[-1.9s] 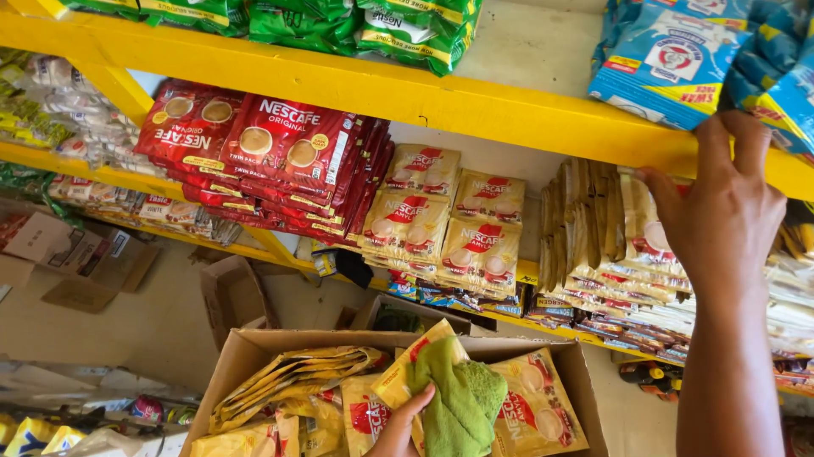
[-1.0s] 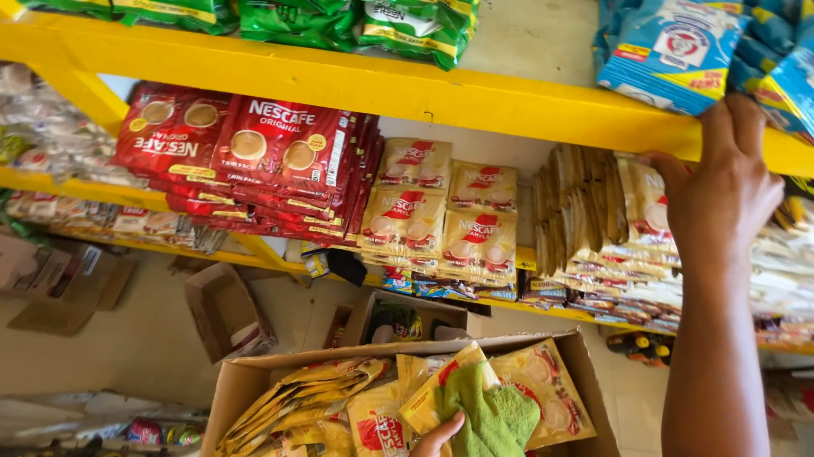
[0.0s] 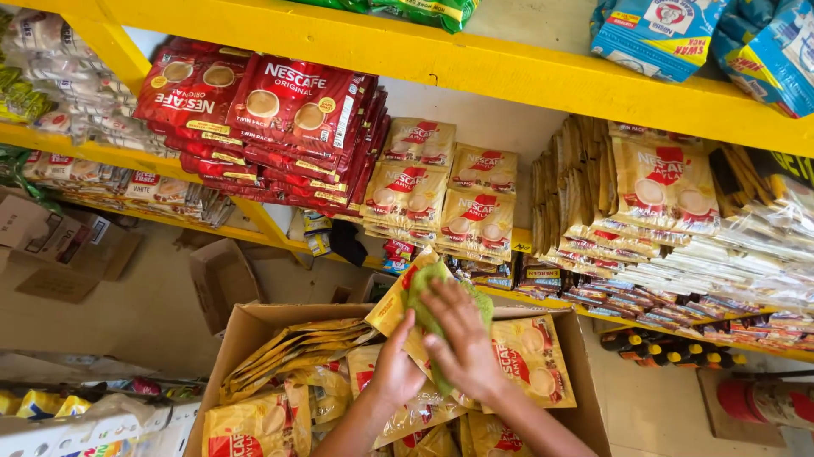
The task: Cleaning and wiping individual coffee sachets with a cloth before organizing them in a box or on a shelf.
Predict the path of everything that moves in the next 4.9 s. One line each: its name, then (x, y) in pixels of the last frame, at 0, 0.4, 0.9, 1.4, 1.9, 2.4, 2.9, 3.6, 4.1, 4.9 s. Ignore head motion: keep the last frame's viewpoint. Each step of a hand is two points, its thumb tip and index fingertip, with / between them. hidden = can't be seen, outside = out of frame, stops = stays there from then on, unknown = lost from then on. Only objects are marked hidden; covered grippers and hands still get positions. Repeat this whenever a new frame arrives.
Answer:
green cloth: (445, 311) (434, 321) (445, 329) (440, 336) (425, 342) (410, 327) (414, 308) (428, 305) (470, 308) (412, 330)
gold Nescafe sachet strip: (407, 305) (421, 303) (420, 339) (403, 315) (389, 316) (393, 322) (398, 327) (405, 339) (423, 328) (399, 299)
left hand: (410, 315)/(436, 299) (384, 324)/(429, 303) (394, 332)/(443, 312) (373, 315)/(426, 301) (393, 308)/(425, 310) (390, 331)/(428, 317) (393, 324)/(433, 312) (398, 327)/(440, 313) (395, 336)/(431, 318) (387, 335)/(427, 315)
right hand: (429, 332)/(431, 287) (407, 336)/(404, 296) (440, 324)/(429, 291) (442, 337)/(465, 291) (425, 318)/(423, 303) (404, 340)/(425, 284) (413, 326)/(410, 295) (421, 326)/(419, 291) (469, 296)/(468, 302) (401, 367)/(396, 331)

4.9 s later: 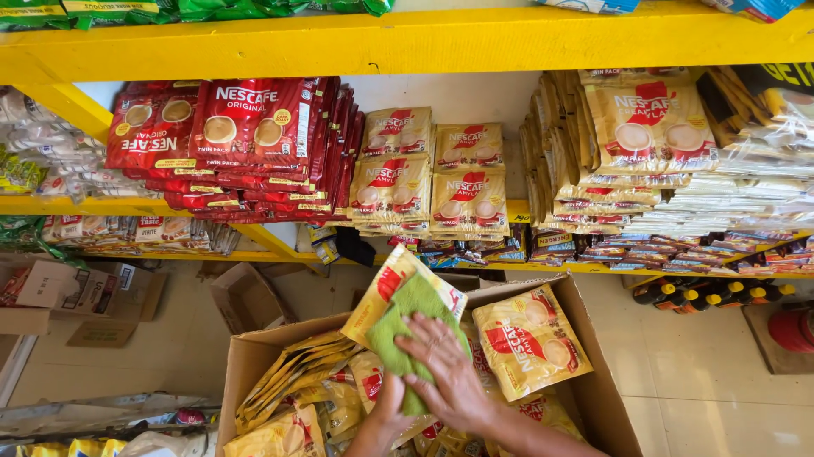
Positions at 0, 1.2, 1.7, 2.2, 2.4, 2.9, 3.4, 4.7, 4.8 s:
green cloth: (413, 333) (482, 282) (501, 307) (413, 359) (428, 340) (422, 364) (436, 359) (505, 303) (497, 300)
gold Nescafe sachet strip: (397, 302) (428, 323) (395, 321) (389, 319) (388, 321) (400, 316) (407, 322) (471, 356) (463, 356)
left hand: (391, 341)/(429, 312) (445, 382)/(452, 344) (393, 327)/(423, 303) (376, 332)/(426, 319) (389, 334)/(434, 325) (372, 328)/(424, 333) (390, 335)/(444, 335) (484, 400)/(461, 310) (473, 384)/(460, 311)
right hand: (407, 372)/(397, 336) (499, 273)/(478, 269) (528, 274)/(505, 296) (407, 371)/(399, 336) (417, 345)/(412, 311) (404, 383)/(397, 348) (412, 367)/(410, 337) (484, 301)/(500, 265) (478, 301)/(495, 265)

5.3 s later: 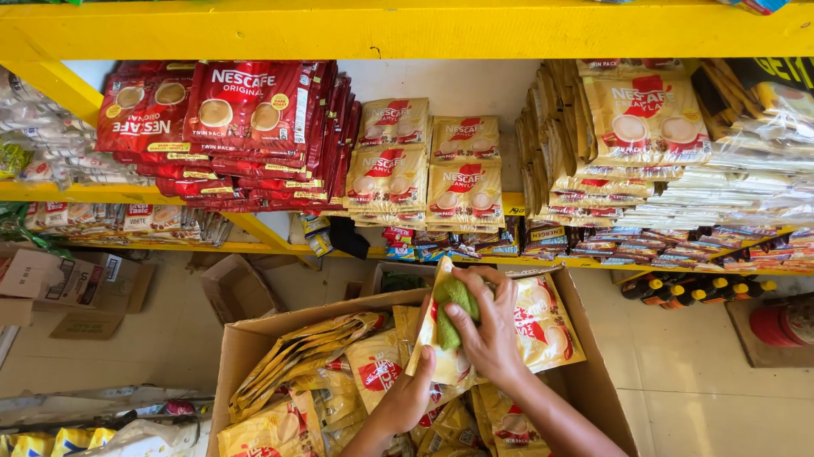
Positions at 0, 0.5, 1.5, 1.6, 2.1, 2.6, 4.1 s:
green cloth: (453, 310) (429, 336) (424, 344) (424, 346) (439, 333) (463, 323) (424, 366)
gold Nescafe sachet strip: (435, 333) (430, 301) (401, 303) (400, 303) (430, 316) (450, 355) (434, 400)
left hand: (424, 348)/(442, 324) (400, 337)/(442, 322) (345, 320)/(402, 289) (349, 322)/(406, 290) (400, 342)/(436, 306) (420, 368)/(463, 353) (410, 358)/(427, 356)
right hand: (447, 307)/(453, 272) (431, 331)/(429, 291) (421, 346)/(420, 317) (424, 347)/(424, 316) (436, 328)/(440, 299) (464, 315)/(472, 288) (418, 364)/(419, 329)

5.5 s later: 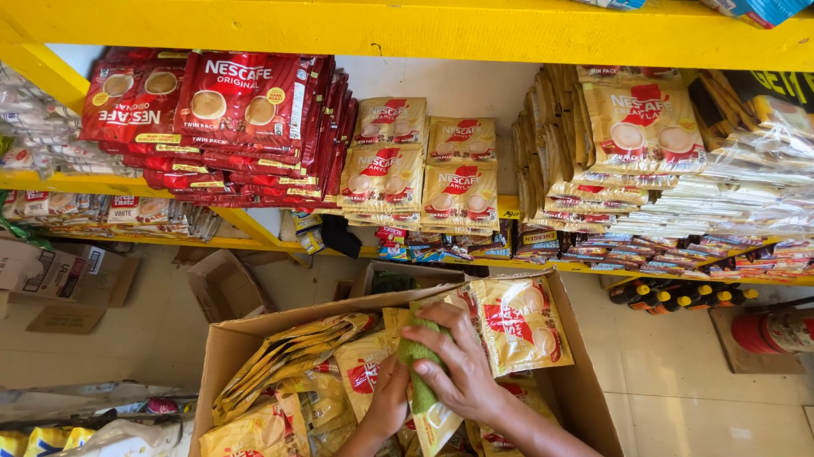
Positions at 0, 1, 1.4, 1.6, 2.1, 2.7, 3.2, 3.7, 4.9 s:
green cloth: (420, 355) (441, 329) (423, 353) (425, 349) (434, 348) (440, 346) (415, 360) (452, 330) (481, 333)
gold Nescafe sachet strip: (430, 400) (426, 382) (398, 362) (399, 365) (421, 387) (426, 385) (401, 360) (404, 366) (414, 364)
left hand: (403, 353)/(429, 366) (394, 345)/(414, 369) (356, 322)/(397, 320) (362, 326)/(403, 333) (389, 344)/(419, 366) (396, 344)/(417, 372) (374, 331)/(407, 343) (350, 323)/(394, 331) (373, 310)/(399, 320)
right hand: (413, 355)/(407, 323) (433, 319)/(431, 291) (409, 368)/(406, 332) (412, 371)/(409, 340) (425, 347)/(418, 303) (428, 347)/(421, 303) (399, 399)/(389, 347) (449, 324)/(428, 283) (466, 320)/(468, 314)

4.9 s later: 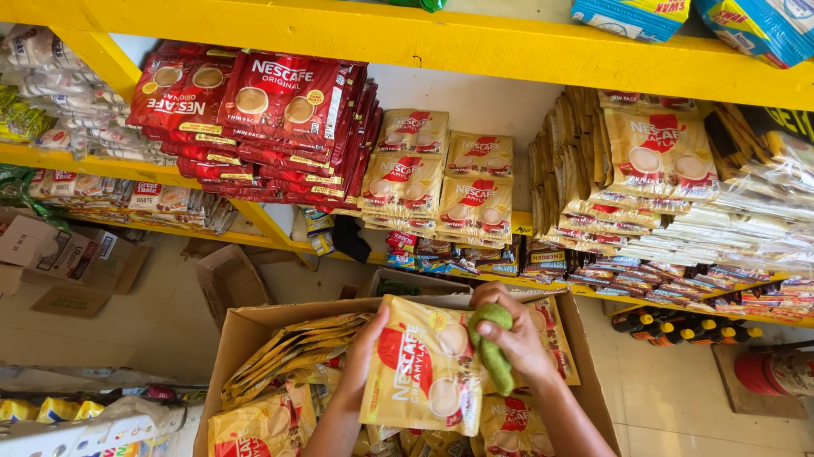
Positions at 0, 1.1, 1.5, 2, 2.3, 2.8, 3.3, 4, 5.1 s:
green cloth: (491, 340) (479, 325) (460, 329) (465, 353) (489, 335) (464, 353) (467, 356) (506, 325) (529, 312)
gold Nescafe sachet strip: (424, 366) (468, 355) (455, 363) (454, 383) (470, 365) (463, 386) (471, 392) (490, 385) (447, 361)
left hand: (389, 310)/(412, 322) (493, 388)/(473, 325) (461, 367)/(466, 345) (468, 386)/(468, 383) (472, 371)/(470, 352) (464, 371)/(466, 370) (467, 374)/(469, 375) (483, 417)/(484, 401) (435, 349)/(463, 347)
right hand: (478, 326)/(479, 321) (480, 314)/(481, 292) (448, 324)/(457, 298) (460, 353)/(462, 324) (493, 322)/(494, 315) (463, 348)/(462, 321) (467, 354)/(465, 326) (508, 301)/(505, 302) (489, 297)/(492, 286)

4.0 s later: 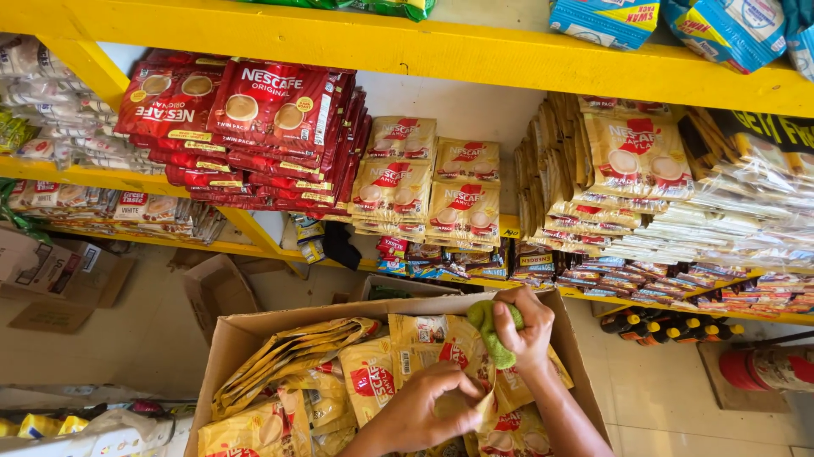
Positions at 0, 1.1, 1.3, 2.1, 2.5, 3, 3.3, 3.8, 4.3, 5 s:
green cloth: (496, 328) (518, 314) (508, 310) (407, 351) (377, 386) (402, 373) (422, 338) (425, 330) (413, 352) (418, 364)
gold Nescafe sachet strip: (481, 387) (438, 365) (428, 355) (374, 364) (379, 362) (400, 379) (400, 384) (416, 384) (425, 402) (400, 380)
left hand: (474, 418)/(475, 402) (426, 353)/(454, 351) (397, 327)/(443, 325) (334, 353)/(377, 343) (354, 368)/(398, 358) (376, 364)/(420, 353) (374, 367)/(419, 345) (383, 368)/(421, 356) (401, 373)/(424, 360) (358, 357)/(413, 347)
right hand: (497, 304)/(495, 305) (478, 299)/(481, 290) (484, 282)/(486, 269) (419, 368)/(410, 345) (375, 423)/(376, 401) (405, 384)/(402, 368) (422, 343)/(420, 325) (422, 329)/(423, 313) (413, 359)/(407, 334) (423, 373)/(406, 359)

